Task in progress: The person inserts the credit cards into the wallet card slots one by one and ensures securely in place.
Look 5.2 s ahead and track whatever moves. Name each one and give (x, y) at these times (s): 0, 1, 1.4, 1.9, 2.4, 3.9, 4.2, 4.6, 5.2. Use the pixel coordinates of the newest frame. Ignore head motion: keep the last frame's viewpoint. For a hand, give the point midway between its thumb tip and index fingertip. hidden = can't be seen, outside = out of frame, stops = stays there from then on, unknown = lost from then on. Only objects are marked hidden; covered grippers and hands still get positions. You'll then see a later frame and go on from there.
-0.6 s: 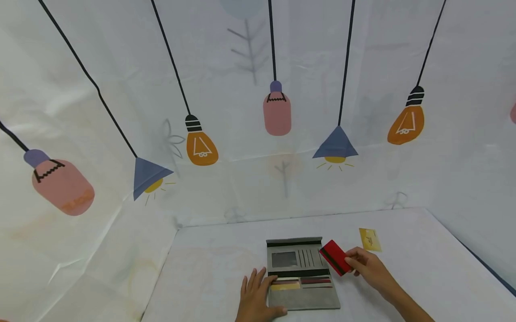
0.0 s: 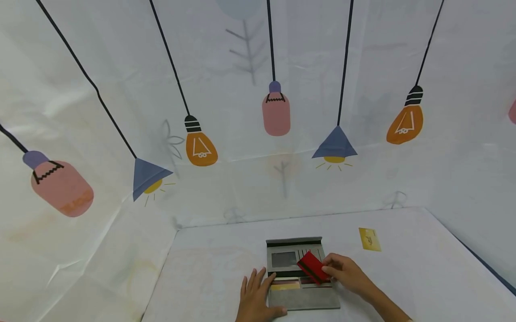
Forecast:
red credit card with black stripe: (314, 267) (305, 272) (308, 273) (312, 276) (316, 277) (316, 280) (315, 281) stops
right hand: (324, 271) (313, 276) (315, 277) (318, 277) (321, 276) (319, 279) (315, 293) (316, 297) (316, 302)

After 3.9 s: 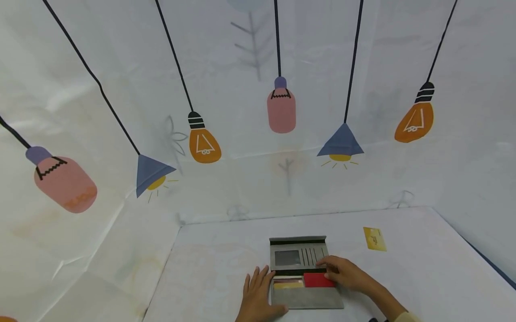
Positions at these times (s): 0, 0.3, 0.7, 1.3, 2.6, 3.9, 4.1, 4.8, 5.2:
right hand: (323, 279) (319, 292) (320, 296) (320, 301) (384, 248) (386, 248) (386, 249) (390, 247) (391, 239)

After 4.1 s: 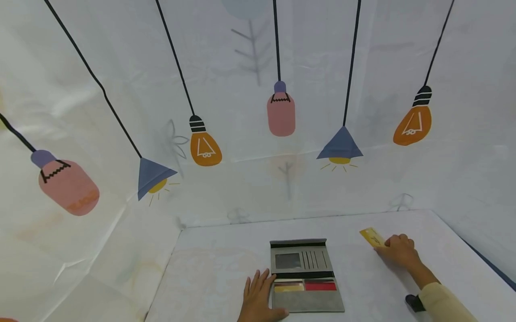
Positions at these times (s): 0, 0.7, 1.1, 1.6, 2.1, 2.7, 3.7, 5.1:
gold credit card: (374, 239) (375, 239) (372, 240) (345, 252) (338, 256) (333, 253) (338, 259) (328, 260)
right hand: (387, 252) (390, 250) (391, 241) (358, 249) (348, 252) (341, 249) (351, 261) (332, 262)

